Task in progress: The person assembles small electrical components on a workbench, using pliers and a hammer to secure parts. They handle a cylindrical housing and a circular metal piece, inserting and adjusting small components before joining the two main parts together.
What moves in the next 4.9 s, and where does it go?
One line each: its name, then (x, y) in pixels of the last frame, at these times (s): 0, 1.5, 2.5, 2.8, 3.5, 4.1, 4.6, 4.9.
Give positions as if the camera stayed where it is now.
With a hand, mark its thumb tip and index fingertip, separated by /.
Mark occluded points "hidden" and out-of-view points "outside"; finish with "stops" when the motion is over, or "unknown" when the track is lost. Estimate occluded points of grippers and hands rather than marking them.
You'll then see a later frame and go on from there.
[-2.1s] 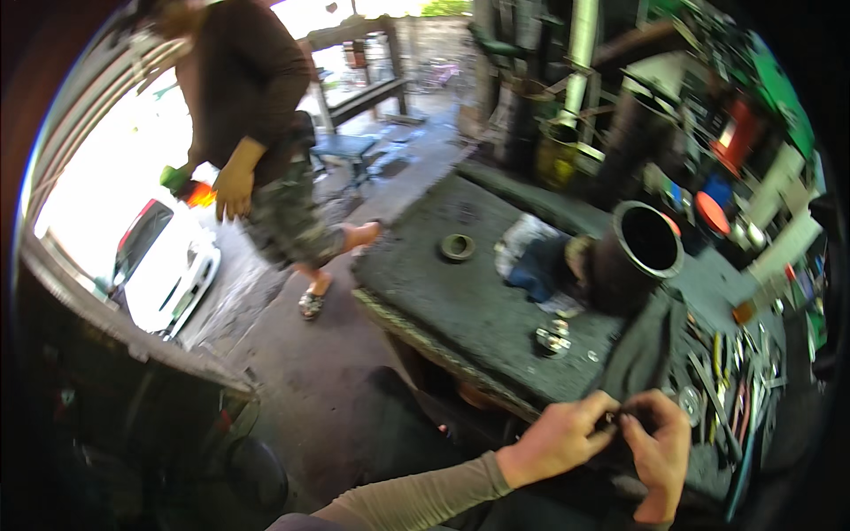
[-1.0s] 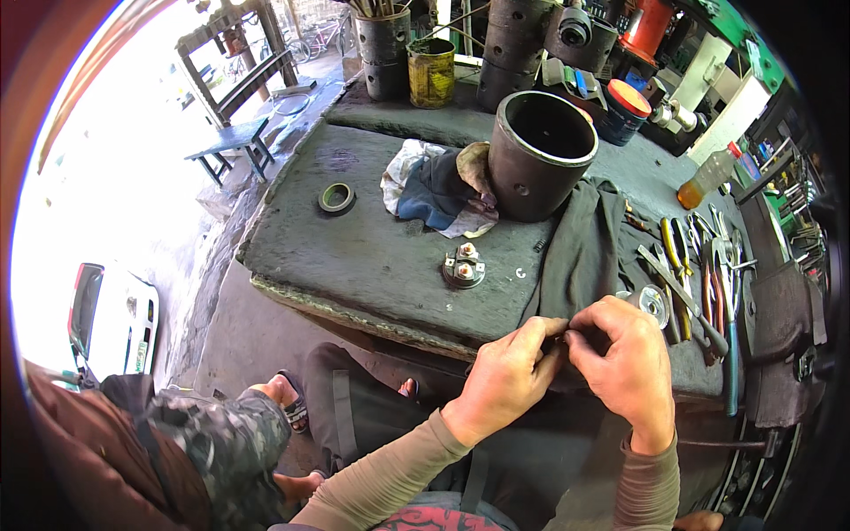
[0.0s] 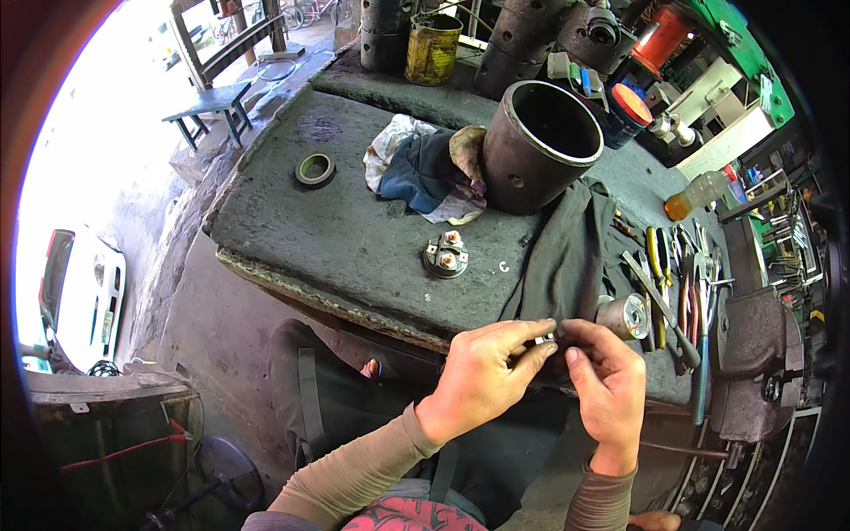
small metal contact plate with pin: (546, 339) (532, 341) (524, 342) (520, 342) (518, 339) (520, 344) (529, 343) (528, 342)
tiny silver C-clip: (503, 265) (562, 332) (539, 337) (534, 336) hidden hidden hidden hidden
left hand: (544, 345)/(547, 316) (523, 352)/(526, 327) (516, 353)/(520, 327) (507, 349)/(513, 326) (507, 347)/(507, 322) (511, 354)/(518, 328) (520, 355)/(524, 329) (518, 353)/(523, 328)
right hand: (568, 351)/(564, 331) (568, 336)/(567, 327) (551, 346)/(556, 332) (542, 352)/(554, 335) (537, 359)/(549, 335) (546, 358)/(551, 341) (554, 353)/(561, 339) (554, 351)/(560, 337)

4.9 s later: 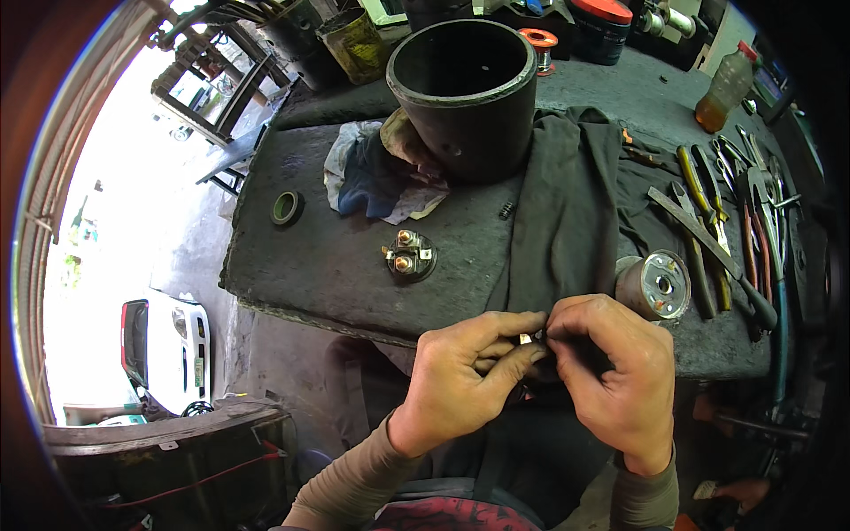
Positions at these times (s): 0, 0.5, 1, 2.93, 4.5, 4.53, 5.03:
small metal contact plate with pin: (531, 337) (530, 336) (525, 338) (565, 314) (551, 330) stops
yellow-and-black needle-nose pliers: (704, 192) (704, 192) (704, 192) hidden (634, 312) (631, 312) (619, 301)
left hand: (529, 349)/(531, 318) (527, 347)/(532, 315) (523, 346)/(523, 316) (573, 325)/(572, 304) (536, 345)/(547, 318) (537, 346)/(548, 318) (542, 346)/(542, 324)

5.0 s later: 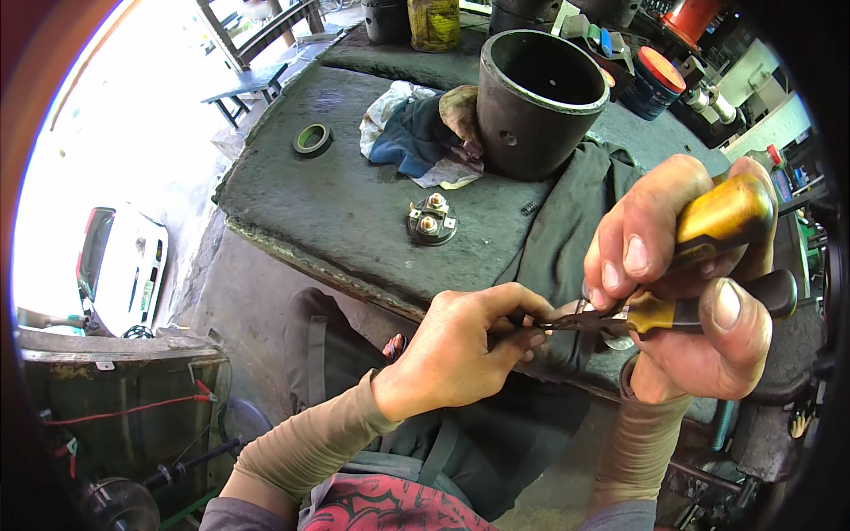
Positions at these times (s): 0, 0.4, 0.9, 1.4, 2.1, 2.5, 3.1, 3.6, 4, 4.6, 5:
small metal contact plate with pin: (538, 324) (540, 323) (539, 316) (522, 296) (553, 424) (513, 428) (528, 426) (536, 385) (544, 340) (552, 245) (542, 253)
cylindrical metal solenoid housing: (616, 335) (616, 335) (616, 335) (616, 335) (616, 335) (655, 325) (520, 355) (453, 299) (495, 273) (511, 282) (510, 283)
yellow-and-black needle-nose pliers: (671, 279) (669, 278) (782, 291) (701, 265) stops
dark gray cloth: (560, 236) (560, 236) (560, 236) (560, 236) (560, 236) (560, 236) (560, 236) (590, 234) (609, 268) (596, 248) (596, 248)
left hand: (528, 337)/(534, 317) (521, 330)/(540, 310) (532, 327)/(543, 303) (521, 296)/(529, 270) (548, 399)/(554, 363) (628, 332)/(640, 263) (525, 356)/(501, 283) (485, 313)/(452, 239) (522, 297)/(502, 225) (522, 311)/(501, 215) (510, 307)/(498, 223)
right hand: (744, 316)/(737, 116) (755, 266)/(699, 117) (790, 230)/(785, 231) (716, 277)/(726, 272) (541, 432)/(554, 410) (506, 433)/(517, 414) (520, 434)/(529, 415) (548, 269)/(562, 268) (645, 296)/(655, 298) (549, 267)/(555, 235) (549, 281)/(551, 244)

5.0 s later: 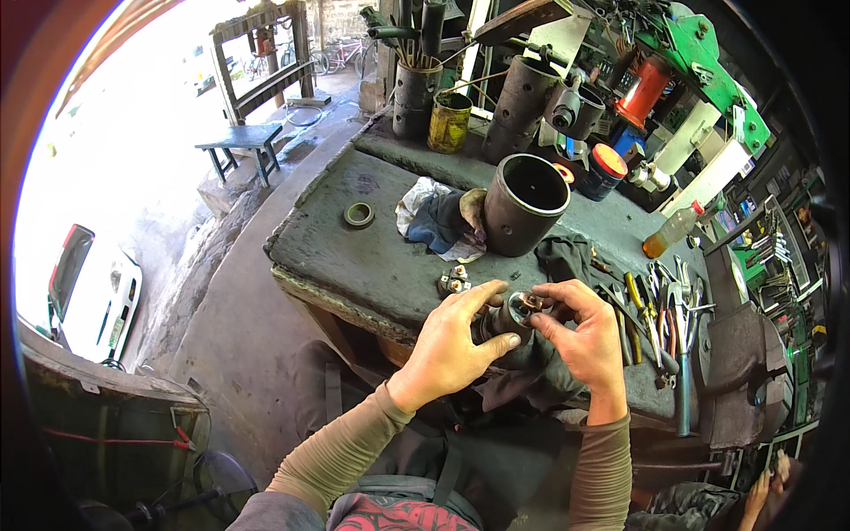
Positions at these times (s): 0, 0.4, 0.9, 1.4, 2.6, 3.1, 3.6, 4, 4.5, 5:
small metal contact plate with pin: (530, 303) (525, 306) (522, 311) (524, 308) (569, 319) stops
cylindrical metal solenoid housing: (513, 321) (516, 329) (516, 329) (516, 329) (483, 410) (478, 428) (470, 428) (472, 424) (444, 358) (442, 356)
left hand: (512, 339)/(501, 285) (514, 303)/(518, 289) (513, 303)/(518, 294) (514, 303)/(516, 294) (478, 412)/(508, 374) (483, 443)/(502, 394) (489, 458)/(494, 394) (487, 463)/(489, 369) (386, 310)/(447, 314) (402, 319)/(444, 320)
right hand: (535, 320)/(536, 296) (539, 323)/(539, 303) (536, 321)/(539, 304) (533, 317)/(537, 304) (579, 327)/(575, 318) stops

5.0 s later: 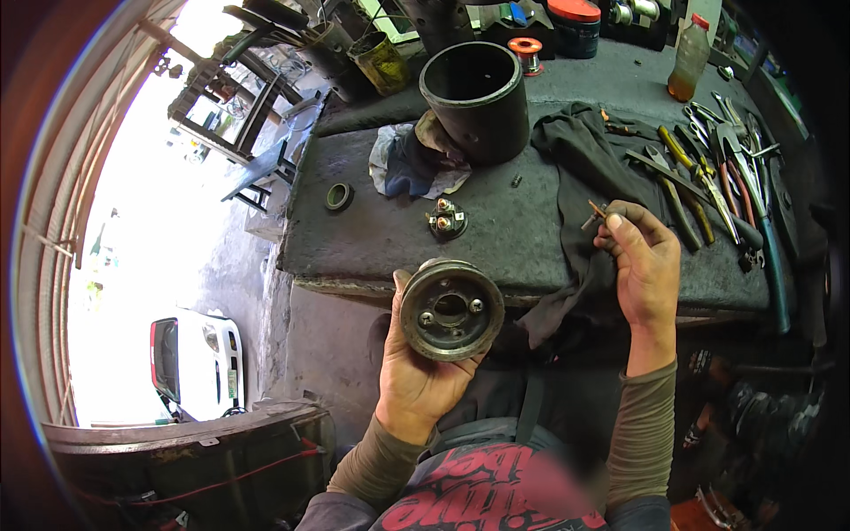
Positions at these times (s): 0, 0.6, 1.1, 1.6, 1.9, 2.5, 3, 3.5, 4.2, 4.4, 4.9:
small metal contact plate with pin: (595, 212) (597, 214) (602, 210) (606, 209) (606, 209) (601, 211) (602, 214) (605, 219) (541, 207) (545, 217) (537, 218)
cylindrical metal solenoid housing: (450, 308) (470, 319) (494, 386) (501, 386) (503, 387) (489, 390) (497, 387) (526, 244) (531, 230) stops
left hand: (388, 287)/(432, 271) (405, 297)/(458, 285) (452, 359)/(494, 359) (457, 362)/(495, 359) (456, 358)/(498, 359) (453, 356)/(495, 364) (461, 353)/(486, 356) (551, 267)/(515, 205) (554, 261)/(508, 181) stops
right hand: (612, 216)/(603, 213) (614, 218)/(608, 208) (619, 217)/(611, 208) (626, 215)/(614, 201) (623, 214)/(614, 206) (619, 215)/(610, 209) (617, 217)/(609, 211) (617, 220)/(611, 212) (555, 216)/(553, 203) (555, 221)/(553, 207) (555, 230)/(548, 206)

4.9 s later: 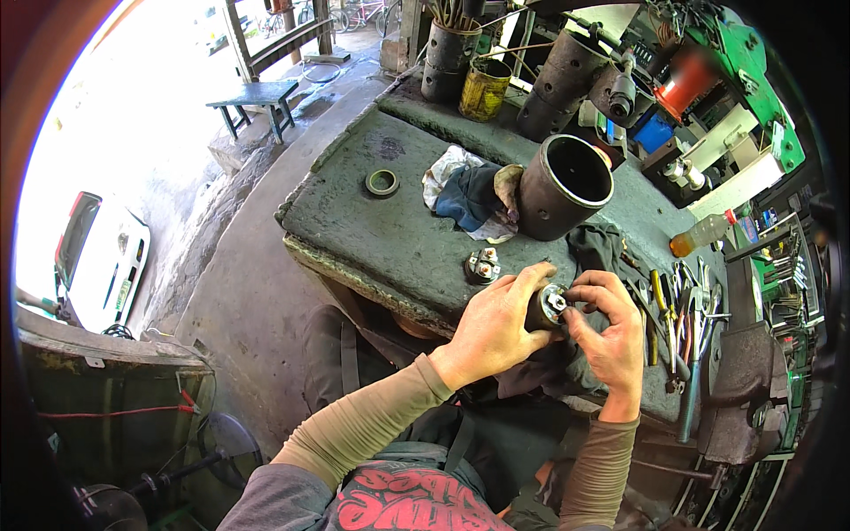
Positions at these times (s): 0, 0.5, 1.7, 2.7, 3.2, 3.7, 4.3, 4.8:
left hand: (548, 334)/(549, 266) (552, 337)/(548, 266) (547, 304)/(552, 294) (545, 294)/(553, 283) (540, 299)/(547, 286) (545, 297)/(552, 286) (544, 298)/(552, 286) (548, 295)/(556, 281)
right hand: (567, 316)/(570, 296) (570, 314)/(573, 297) (588, 316)/(585, 312) stops

